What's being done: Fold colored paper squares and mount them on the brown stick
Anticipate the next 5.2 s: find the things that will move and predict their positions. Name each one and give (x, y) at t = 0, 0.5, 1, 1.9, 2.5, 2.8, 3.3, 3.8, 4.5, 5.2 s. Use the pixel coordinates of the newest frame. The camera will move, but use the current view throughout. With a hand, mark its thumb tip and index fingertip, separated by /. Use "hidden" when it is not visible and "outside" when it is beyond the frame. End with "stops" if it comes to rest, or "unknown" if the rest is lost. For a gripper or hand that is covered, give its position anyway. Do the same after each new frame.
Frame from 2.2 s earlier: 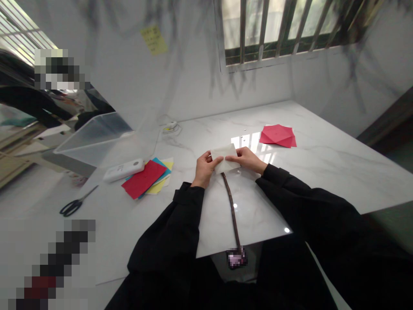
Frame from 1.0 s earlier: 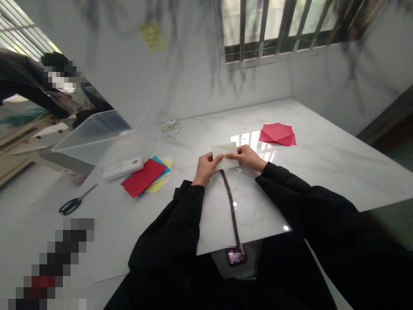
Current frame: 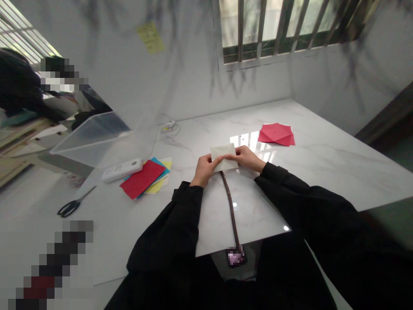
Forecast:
small metal pin: (242, 137) (242, 137) (242, 137) (241, 139) (241, 140) (242, 140) (240, 140) (241, 139) (230, 142) (221, 155)
right hand: (223, 156)/(228, 161) (223, 155)/(229, 160) (224, 155)/(227, 160) (229, 144)/(232, 152) (242, 140)/(245, 138) (244, 139)/(244, 139) (242, 139)/(241, 140) (242, 140)/(242, 140) (229, 144)/(231, 144) (222, 156)/(222, 156)

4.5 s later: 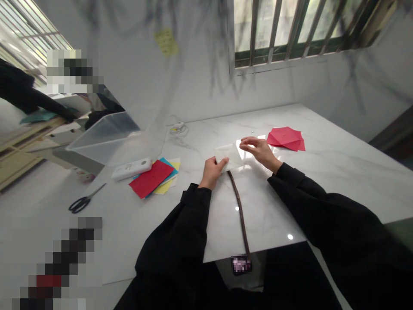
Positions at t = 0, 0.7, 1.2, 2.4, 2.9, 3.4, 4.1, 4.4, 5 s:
folded cream paper square: (228, 158) (228, 158) (229, 159) (229, 156) (229, 155) (228, 155) (229, 155) (232, 153) (249, 140)
brown stick: (241, 214) (241, 214) (241, 214) (241, 214) (241, 214) (241, 214) (241, 214) (241, 214) (215, 200)
small metal pin: (241, 144) (231, 157) (232, 158) hidden hidden hidden hidden hidden hidden
left hand: (230, 157)/(228, 158) (231, 157)/(229, 157) (232, 157)/(229, 157) (231, 156)/(230, 156) (231, 156)/(230, 156) (231, 156)/(229, 156) (231, 156)/(228, 154) (227, 151)/(228, 154) (228, 166)/(226, 159)
right hand: (239, 146)/(240, 146) (231, 158)/(231, 158) (231, 158)/(232, 159) (229, 155)/(233, 138) (229, 155)/(231, 142) (229, 156)/(231, 143) (228, 156)/(229, 152) (232, 155)/(231, 151) (249, 141)/(247, 142)

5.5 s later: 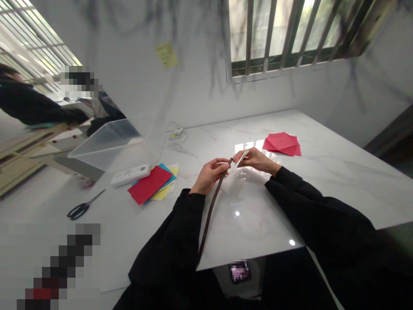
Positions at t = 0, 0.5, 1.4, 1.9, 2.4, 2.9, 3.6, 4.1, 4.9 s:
folded cream paper square: (241, 159) (240, 160) (234, 160) (241, 152) (228, 143) (229, 143) (229, 143) (230, 145) (238, 149)
brown stick: (211, 207) (211, 209) (212, 212) (216, 195) (216, 190) stops
small metal pin: hidden hidden hidden hidden (229, 143) (230, 143) (231, 144) (231, 145) (238, 149)
right hand: (236, 166)/(235, 162) (236, 165)/(236, 162) (236, 162)/(232, 153) (243, 151)/(242, 145) (245, 157)/(239, 153) (246, 156)/(241, 150) (247, 158)/(243, 158) (246, 156)/(246, 144) (253, 157)/(248, 157)

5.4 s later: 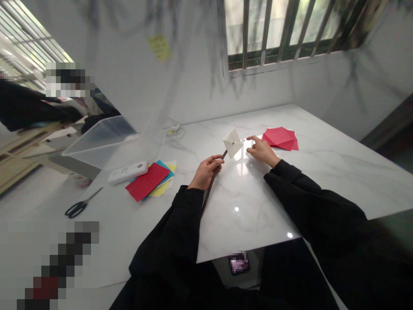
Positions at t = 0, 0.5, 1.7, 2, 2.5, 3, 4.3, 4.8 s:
folded cream paper square: (232, 143) (229, 142) (216, 131) (211, 134) (204, 145) (203, 147) (218, 153) (219, 153)
brown stick: (211, 183) (210, 181) (218, 181) (225, 179) (229, 185) (230, 191) (241, 203) (237, 206)
small metal pin: (233, 143) (230, 142) (217, 132) (212, 135) (206, 145) (206, 148) (219, 154) (220, 154)
left hand: (225, 160)/(222, 158) (222, 159)/(219, 156) (217, 155)/(215, 151) (218, 155)/(214, 149) (207, 153)/(204, 151) (206, 151)/(202, 150) (219, 155)/(218, 149) (220, 156)/(218, 149)
right hand: (250, 150)/(247, 140) (248, 154)/(244, 156) (235, 157)/(233, 159) (219, 172)/(225, 178) (222, 179)/(223, 184) (224, 185)/(226, 189) (227, 155)/(226, 155) (228, 155)/(227, 154)

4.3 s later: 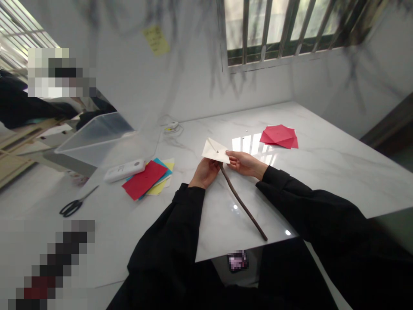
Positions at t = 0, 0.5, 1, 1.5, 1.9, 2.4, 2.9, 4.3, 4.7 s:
folded cream paper square: (216, 151) (218, 151) (220, 147) (223, 150) (221, 153) (220, 154) (221, 157) stops
brown stick: (240, 202) (236, 205) (223, 203) (234, 195) stops
left hand: (218, 153)/(216, 147) (219, 154)/(217, 147) (217, 152)/(215, 151) (204, 147)/(207, 149) (219, 149)/(219, 151) (220, 154)/(219, 152) (224, 155)/(222, 154) stops
right hand: (225, 153)/(224, 153) (226, 154)/(226, 152) (229, 151)/(228, 149) (232, 151)/(233, 150) (228, 153)/(232, 152) (231, 148)/(232, 141) (225, 157)/(223, 156) stops

